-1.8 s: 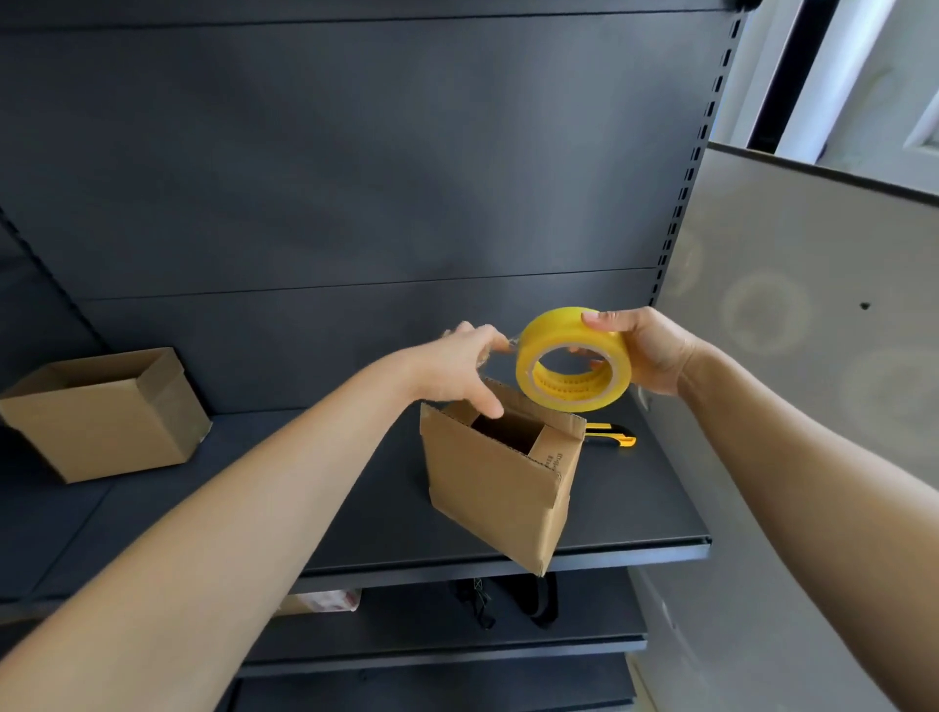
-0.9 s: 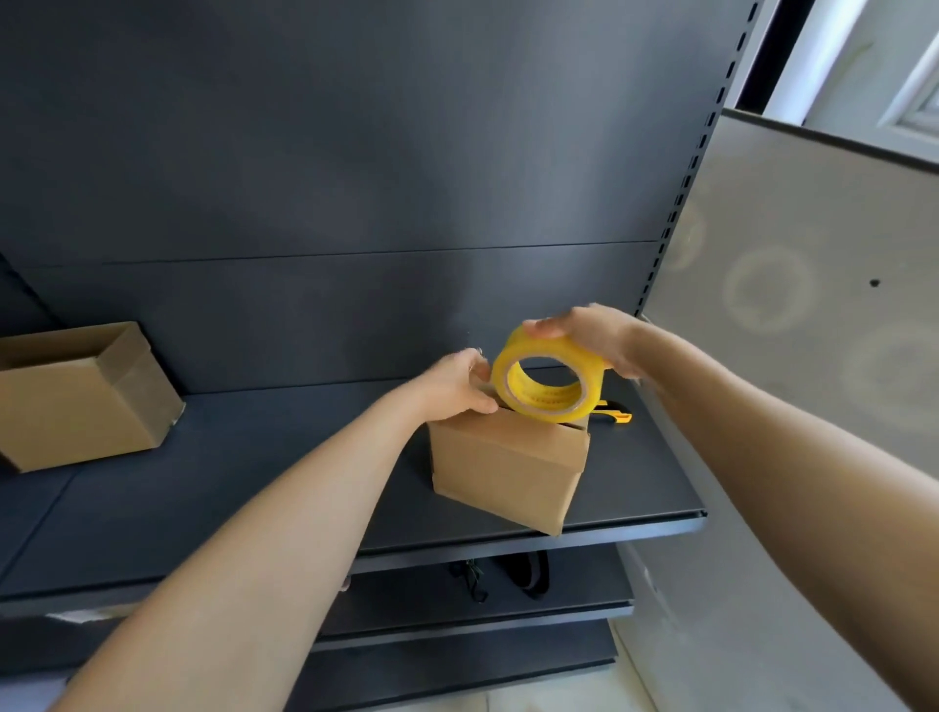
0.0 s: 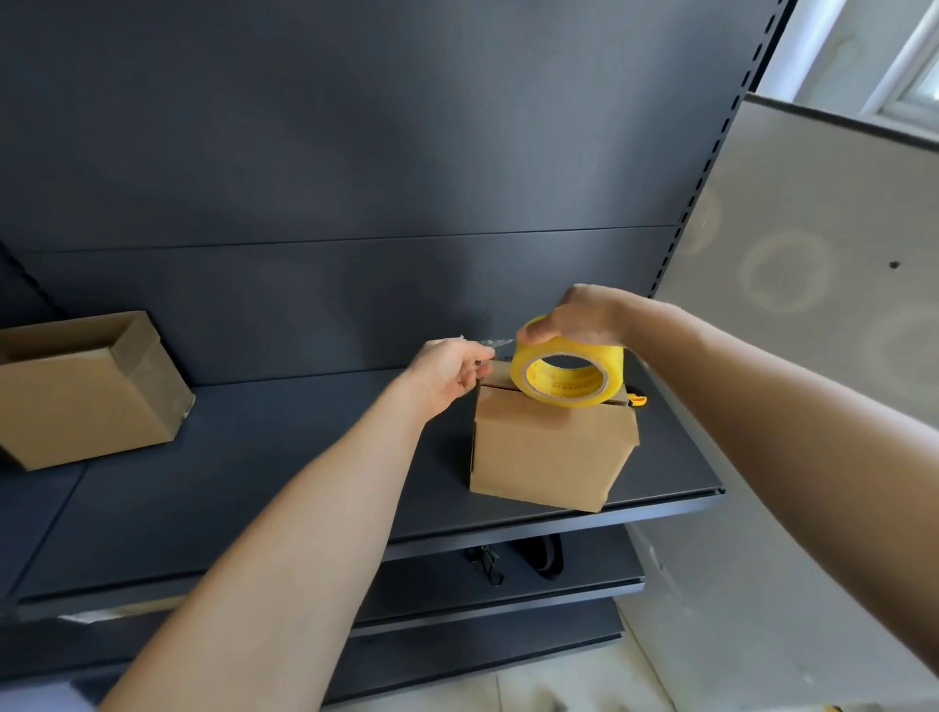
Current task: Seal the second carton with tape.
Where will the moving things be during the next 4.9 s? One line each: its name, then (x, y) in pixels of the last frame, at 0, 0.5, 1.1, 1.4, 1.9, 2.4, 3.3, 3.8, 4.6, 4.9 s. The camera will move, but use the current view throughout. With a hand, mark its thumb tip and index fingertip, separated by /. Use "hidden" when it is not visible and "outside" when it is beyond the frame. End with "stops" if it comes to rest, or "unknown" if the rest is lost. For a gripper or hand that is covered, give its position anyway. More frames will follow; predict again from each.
small brown cardboard carton: (553, 440) (553, 440) (553, 440) (553, 440) (553, 440) (553, 440) (619, 432) (643, 424) (658, 421) (665, 420)
yellow tape roll: (568, 363) (554, 359) (593, 386) (580, 385) (579, 379) (575, 377) (598, 365) (679, 366) (729, 392) (744, 407)
left hand: (490, 356)/(486, 351) (493, 376)/(478, 352) (454, 381)/(450, 380) (466, 396)/(456, 394) (498, 400)/(459, 411) (495, 411)/(451, 403) (503, 370)/(531, 363) (513, 363)/(536, 355) (521, 359)/(541, 352) (528, 358)/(547, 349)
right hand: (515, 331)/(559, 333) (517, 316)/(560, 342) (525, 355)/(562, 346) (528, 355)/(543, 347) (534, 349)/(543, 348) (531, 349)/(538, 346) (545, 330)/(583, 338) (614, 346)/(656, 338) (653, 380)/(678, 373) (666, 372)/(717, 391)

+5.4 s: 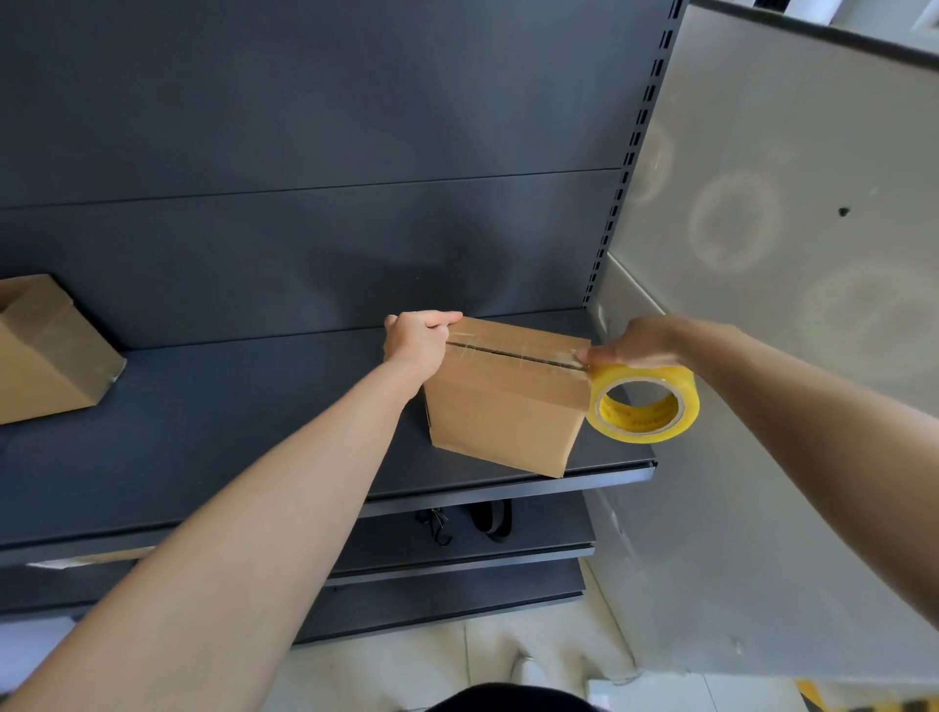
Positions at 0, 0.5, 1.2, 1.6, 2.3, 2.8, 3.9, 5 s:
small brown cardboard carton: (506, 395) (498, 393) (433, 374) (405, 369) (393, 369) (389, 364) (353, 339) (349, 325)
yellow tape roll: (643, 399) (628, 415) (545, 410) (515, 409) (502, 408) (488, 406) (434, 398) (399, 408)
left hand: (432, 325)/(458, 311) (437, 324)/(421, 306) (353, 303)/(377, 327) (293, 343)/(325, 336) (325, 365)/(322, 370) (351, 402)/(341, 407) (380, 332)/(384, 325) (349, 358)/(335, 380)
right hand: (566, 352)/(618, 362) (569, 381)/(603, 402) (486, 367)/(519, 390) (458, 360)/(484, 379) (444, 358)/(469, 375) (433, 355)/(458, 369) (380, 348)/(406, 362) (373, 411)/(372, 401)

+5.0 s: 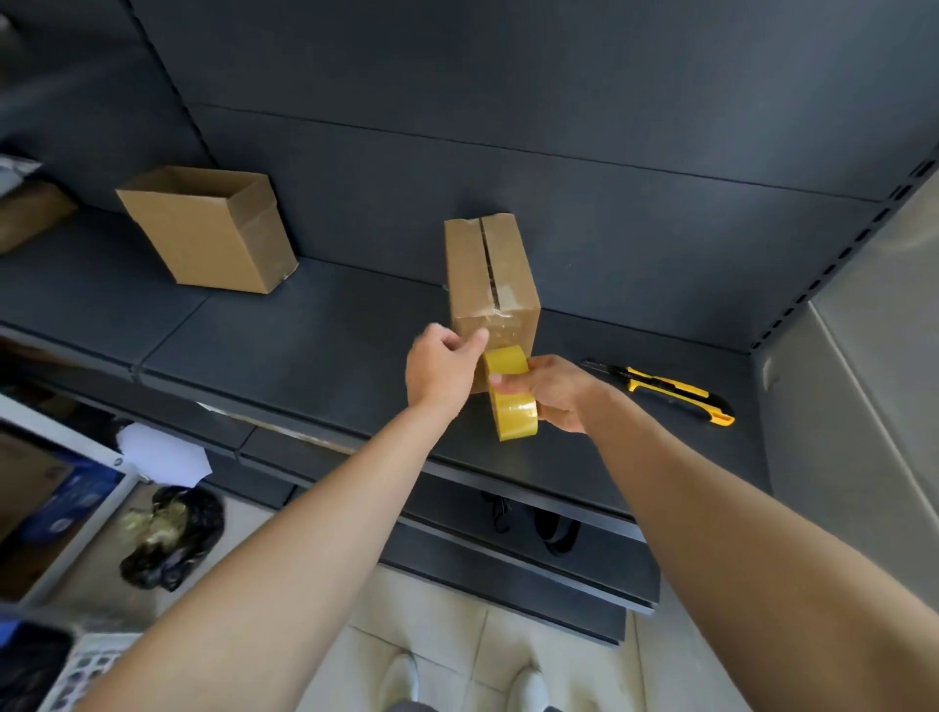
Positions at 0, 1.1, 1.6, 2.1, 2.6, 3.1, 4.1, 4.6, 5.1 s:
yellow tape roll: (511, 392) (502, 389) (492, 395) (488, 411) (472, 405) (448, 418) (587, 404) (617, 370) (609, 363)
yellow and black utility knife: (663, 391) (626, 322) (502, 275) (491, 275) (543, 356) (576, 382) (647, 400) (699, 414) (699, 414)
left hand: (482, 326)/(461, 342) (497, 344)/(485, 347) (490, 335)/(481, 343) (486, 362)/(483, 363) (484, 351)/(475, 357) (469, 369)/(459, 381) (604, 366)/(603, 364) (614, 359)/(607, 355) (596, 344)/(598, 347)
right hand: (486, 386)/(487, 375) (599, 341)/(613, 329) (482, 303)/(492, 275) (477, 301)/(491, 259) (543, 361)/(549, 348) (574, 391)/(580, 380) (599, 357)/(595, 377) (632, 340)/(627, 354) (621, 334)/(617, 340)

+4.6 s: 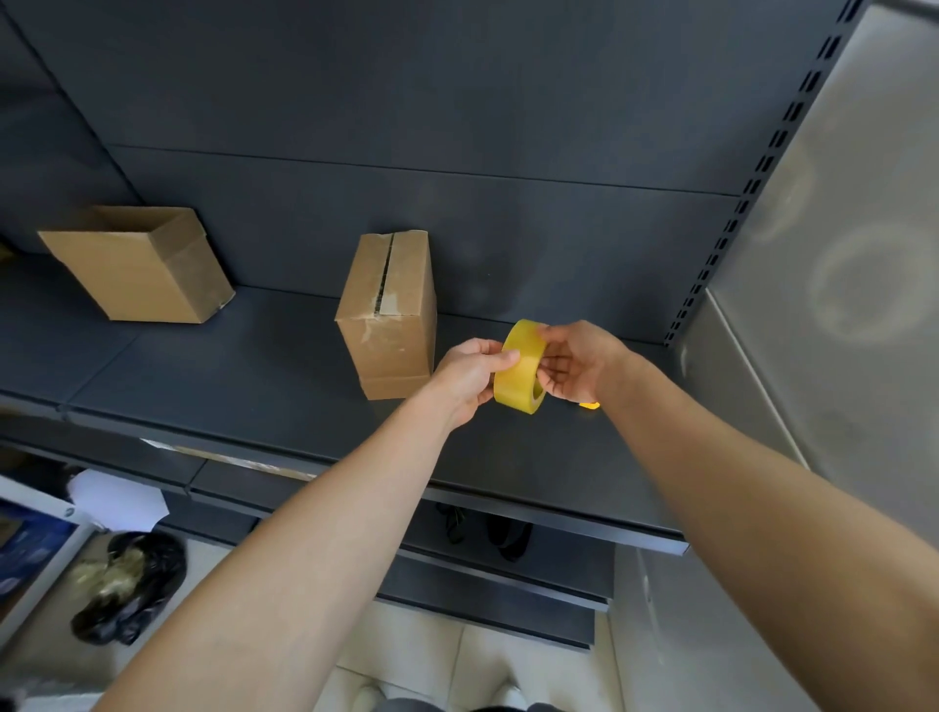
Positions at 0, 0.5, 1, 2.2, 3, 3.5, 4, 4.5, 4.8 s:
yellow tape roll: (521, 366) (511, 360) (514, 342) (556, 360) (590, 373) (588, 349) (581, 352) (577, 357) (579, 362)
left hand: (517, 356)/(511, 353) (497, 343)/(498, 346) (503, 318)/(507, 323) (556, 343)/(569, 329) (596, 361)/(591, 355) (605, 335)/(599, 335) (591, 348)/(594, 344) (591, 351)/(589, 344) (590, 361)/(591, 349)
right hand: (532, 337)/(528, 350) (520, 332)/(518, 338) (527, 317)/(521, 320) (572, 312)/(568, 332) (603, 340)/(593, 352) (609, 315)/(590, 327) (603, 325)/(587, 336) (600, 328)/(586, 338) (604, 337)/(588, 344)

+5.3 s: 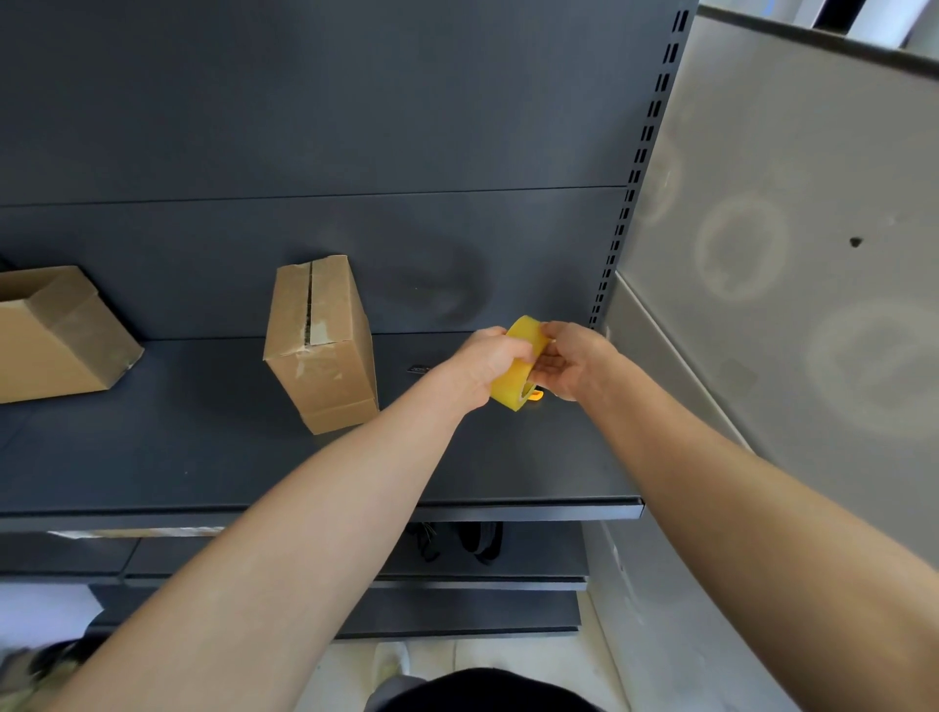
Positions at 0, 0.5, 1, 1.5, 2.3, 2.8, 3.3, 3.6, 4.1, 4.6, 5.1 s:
yellow tape roll: (519, 363) (524, 369) (528, 377) (549, 389) (549, 411) (545, 396) (577, 404) (568, 402) (558, 418) (532, 443) (532, 443)
left hand: (532, 360)/(530, 350) (536, 360)/(536, 356) (542, 379)/(543, 365) (541, 368)/(548, 361) (528, 369)/(539, 375) (528, 353)/(531, 359) (513, 352)/(521, 359) (520, 401)/(521, 397) (465, 405)/(459, 404) (297, 300)/(299, 323) (275, 331)/(269, 341)
right hand: (534, 333)/(525, 342) (536, 341)/(527, 350) (538, 345)/(528, 358) (550, 343)/(543, 358) (539, 357)/(541, 377) (525, 347)/(519, 369) (542, 360)/(583, 384) (534, 379)/(564, 396) (525, 429)/(539, 426) (400, 339)/(415, 346) (304, 281)/(326, 256)

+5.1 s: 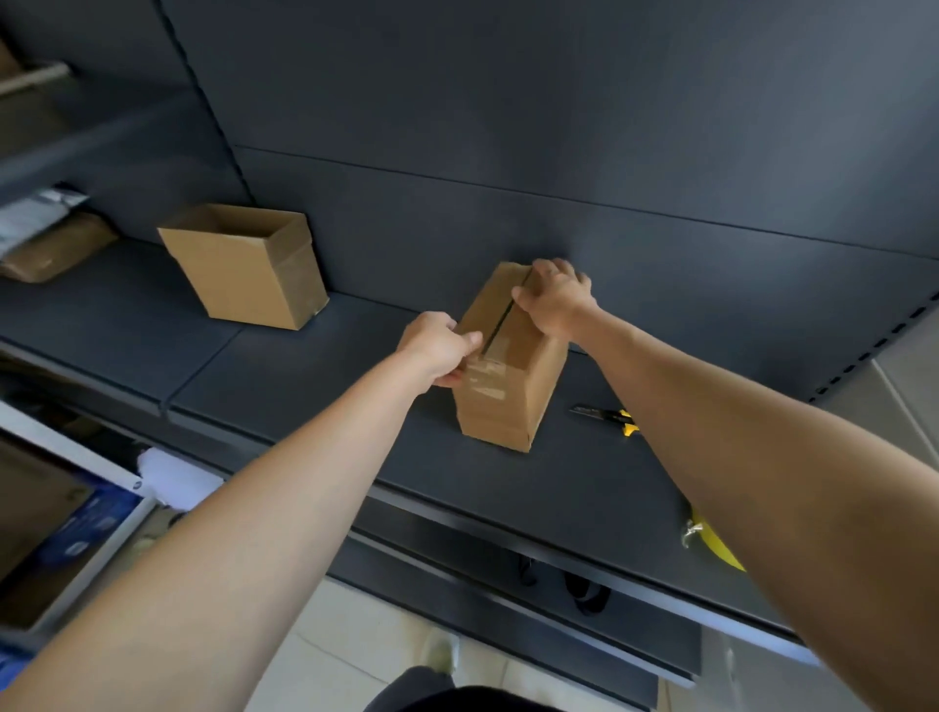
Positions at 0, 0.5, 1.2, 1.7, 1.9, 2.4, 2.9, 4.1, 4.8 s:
small brown cardboard carton: (511, 354) (492, 368) (481, 369) (459, 359) stops
yellow and black utility knife: (621, 420) (621, 420) (621, 420) (621, 420) (621, 420) (614, 419) (533, 419) (605, 411) (644, 434)
crumpled clear tape scrap: hidden hidden hidden (498, 476) (503, 475) (507, 458) (488, 476) (514, 415) (644, 401)
left hand: (479, 332)/(466, 337) (422, 310)/(411, 325) (389, 285)/(385, 293) (463, 398)/(451, 444) (493, 440)/(486, 453) (482, 420)/(476, 437) (485, 437)/(478, 456) (490, 430)/(503, 412) (640, 412)/(641, 404)
right hand: (515, 284)/(538, 261) (522, 309)/(539, 341) (531, 316)/(538, 405) (621, 419)/(619, 406) (633, 444)/(626, 409) (581, 417)/(594, 401) (508, 430)/(499, 417) (574, 407)/(567, 386) (654, 431)/(662, 431)

